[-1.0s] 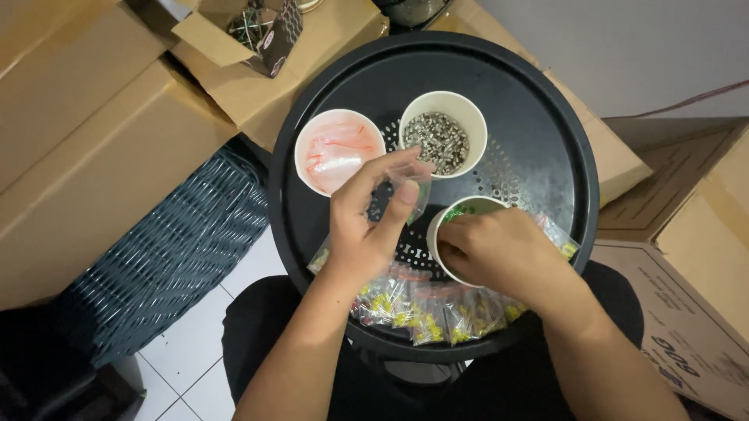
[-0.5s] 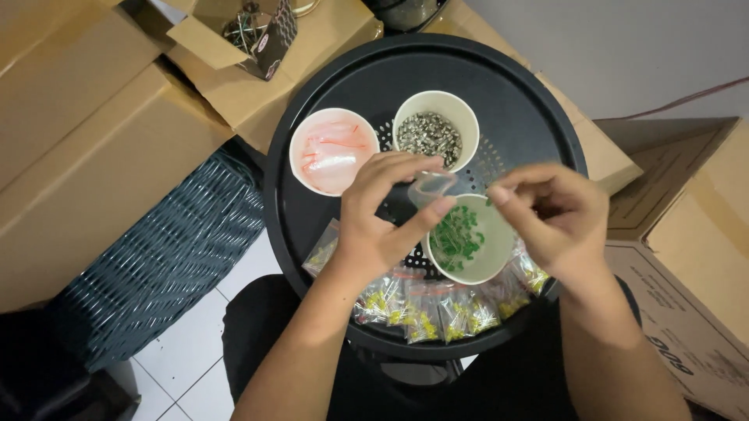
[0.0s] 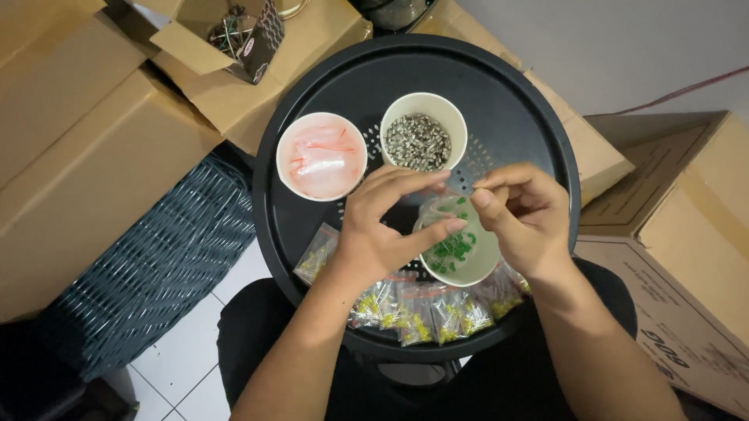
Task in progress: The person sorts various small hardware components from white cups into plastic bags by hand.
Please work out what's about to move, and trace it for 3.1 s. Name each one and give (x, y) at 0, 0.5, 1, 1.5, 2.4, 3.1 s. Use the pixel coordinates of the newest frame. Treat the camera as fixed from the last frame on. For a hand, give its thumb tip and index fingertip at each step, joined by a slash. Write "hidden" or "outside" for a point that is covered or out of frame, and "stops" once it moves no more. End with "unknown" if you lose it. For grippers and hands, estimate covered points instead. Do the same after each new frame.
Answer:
small clear plastic zip bag: (439, 210) (426, 196) (421, 210) (412, 206) (424, 205) (424, 198)
left hand: (465, 221)/(448, 173) (446, 204)/(426, 161) (436, 213)/(428, 192) (426, 212)/(416, 185) (438, 214)/(430, 182) (439, 212)/(428, 183)
right hand: (474, 192)/(478, 181) (472, 198)/(474, 181) (429, 256)/(447, 244) (425, 253)/(437, 243) (450, 196)/(460, 184) (447, 193)/(443, 181)

